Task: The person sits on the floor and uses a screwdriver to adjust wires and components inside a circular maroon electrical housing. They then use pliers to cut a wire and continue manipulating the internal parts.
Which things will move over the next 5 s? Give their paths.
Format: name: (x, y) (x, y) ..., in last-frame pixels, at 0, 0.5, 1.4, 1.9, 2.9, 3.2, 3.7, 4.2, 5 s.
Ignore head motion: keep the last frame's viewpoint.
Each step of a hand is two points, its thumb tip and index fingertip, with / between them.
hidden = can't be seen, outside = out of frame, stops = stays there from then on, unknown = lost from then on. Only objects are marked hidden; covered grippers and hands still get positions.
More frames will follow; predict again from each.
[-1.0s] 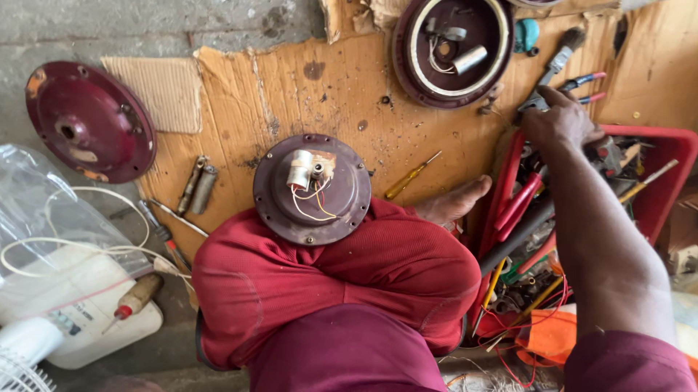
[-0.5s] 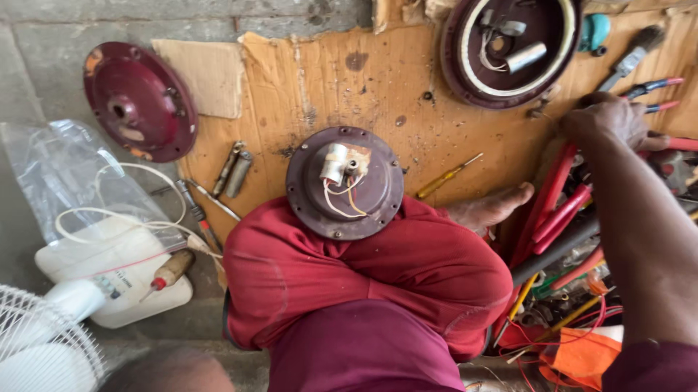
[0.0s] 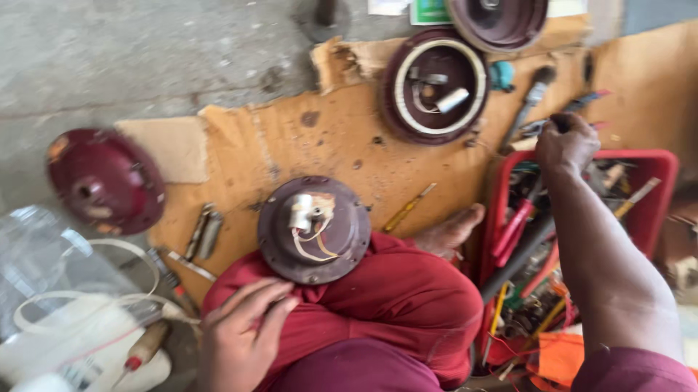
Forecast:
red and black handled pliers: (574, 114) (565, 121) (534, 137) (423, 214) (363, 282) (353, 276) stops
left hand: (287, 301)/(281, 286) (251, 298)/(249, 289) (260, 283)/(259, 277) (303, 280)/(301, 267) (340, 238)/(342, 229) (339, 239)/(342, 231) (339, 240)/(341, 233) (336, 237)/(336, 236) (334, 235)/(342, 237)
right hand: (548, 127)/(553, 122) (516, 129)/(548, 138) (550, 183)/(534, 156) (405, 247)/(407, 220) (358, 305)/(351, 301) (345, 303)/(344, 296) (351, 315)/(348, 301) (354, 312)/(345, 306) (359, 324)/(345, 300)

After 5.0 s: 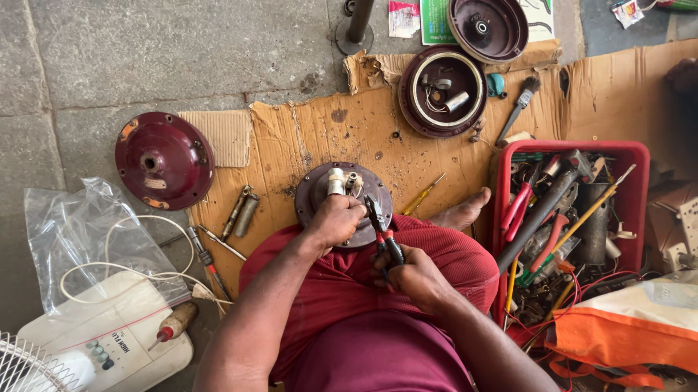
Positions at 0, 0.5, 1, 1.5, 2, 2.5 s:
red and black handled pliers: (383, 234) (383, 235) (381, 235) (376, 233) (379, 229) (444, 175)
right hand: (394, 282)/(379, 262) (392, 276)/(385, 258) (375, 278)/(368, 264) (378, 269)/(373, 263) (379, 266)/(371, 257) (442, 199)/(454, 182)

